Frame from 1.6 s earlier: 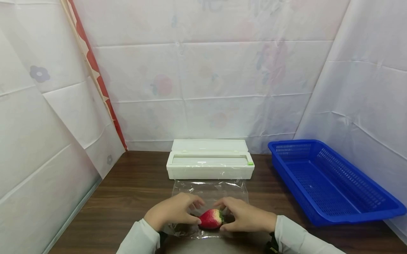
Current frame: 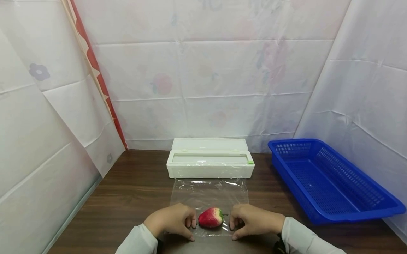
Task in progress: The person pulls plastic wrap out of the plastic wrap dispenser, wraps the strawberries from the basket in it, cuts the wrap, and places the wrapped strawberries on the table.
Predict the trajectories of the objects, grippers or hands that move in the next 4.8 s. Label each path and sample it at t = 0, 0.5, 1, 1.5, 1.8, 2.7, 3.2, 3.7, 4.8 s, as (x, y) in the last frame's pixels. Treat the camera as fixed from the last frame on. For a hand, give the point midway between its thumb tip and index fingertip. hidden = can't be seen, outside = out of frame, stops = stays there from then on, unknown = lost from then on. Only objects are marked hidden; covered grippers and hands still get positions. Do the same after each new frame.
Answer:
red strawberry: (211, 218) (211, 218) (211, 218) (211, 216) (211, 216) (210, 207) stops
clear plastic wrap sheet: (210, 202) (210, 202) (210, 201) (210, 200) (211, 200) (210, 195) (210, 195) (208, 194) (211, 190)
left hand: (187, 236) (188, 232) (190, 226) (194, 220) (194, 216) (191, 207) (187, 206) (189, 196) (202, 206)
right hand: (228, 236) (229, 235) (227, 229) (221, 219) (219, 215) (221, 206) (225, 207) (222, 195) (206, 208)

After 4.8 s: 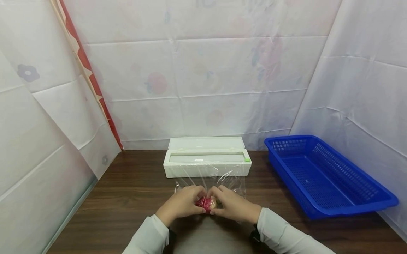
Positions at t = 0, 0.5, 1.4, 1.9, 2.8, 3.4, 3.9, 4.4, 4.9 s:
red strawberry: (207, 204) (209, 200) (208, 194) (210, 194) (211, 190) (208, 186) (208, 184) stops
clear plastic wrap sheet: (209, 189) (208, 187) (208, 185) (210, 185) (211, 184) (208, 182) stops
left hand: (200, 205) (202, 199) (197, 191) (204, 192) (204, 186) (204, 180) (201, 179) stops
right hand: (204, 207) (206, 201) (207, 192) (207, 192) (217, 185) (205, 187) (204, 185) (202, 182) (203, 180)

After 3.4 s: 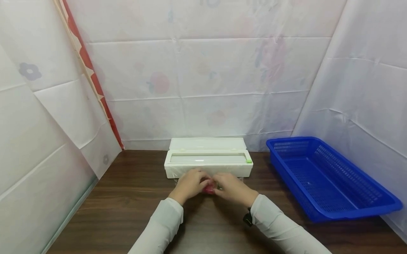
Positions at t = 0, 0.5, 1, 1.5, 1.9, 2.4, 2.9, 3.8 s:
left hand: (205, 181) (202, 180) (201, 180) (201, 179) (194, 180) (172, 163) (164, 157) (163, 160)
right hand: (206, 188) (205, 186) (204, 183) (204, 180) (204, 181) (205, 181) (204, 183) (212, 168)

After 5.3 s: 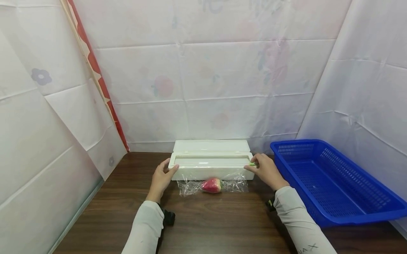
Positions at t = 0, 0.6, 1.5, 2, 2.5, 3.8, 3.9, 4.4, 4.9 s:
green slide cutter: (252, 164) (251, 164) (249, 163) (248, 163) (242, 163) (239, 165) stops
right hand: (244, 166) (243, 168) (242, 168) (241, 168) (238, 168) (231, 166) stops

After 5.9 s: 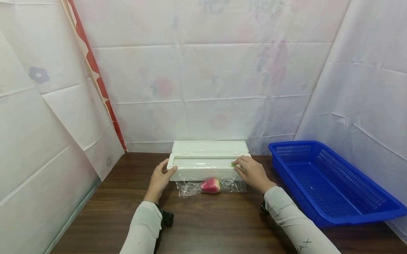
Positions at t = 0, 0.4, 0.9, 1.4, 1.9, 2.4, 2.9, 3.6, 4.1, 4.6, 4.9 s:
green slide cutter: (234, 164) (232, 164) (228, 164) (225, 165) (224, 164) (224, 164) (225, 164) (224, 164) (223, 165) stops
right hand: (228, 167) (227, 168) (225, 167) (223, 166) (224, 164) (217, 165) stops

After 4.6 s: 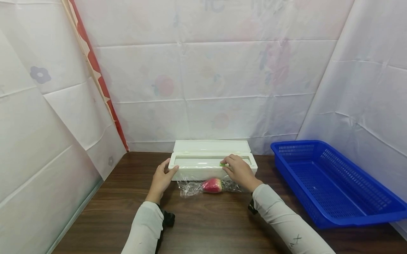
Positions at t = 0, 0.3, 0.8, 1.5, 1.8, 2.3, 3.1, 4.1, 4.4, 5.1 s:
green slide cutter: (223, 164) (221, 165) (219, 164) (218, 164) (217, 164) (217, 163) (216, 165) (215, 165) stops
right hand: (217, 167) (216, 167) (215, 167) (214, 167) (214, 167) (213, 167) (208, 166) stops

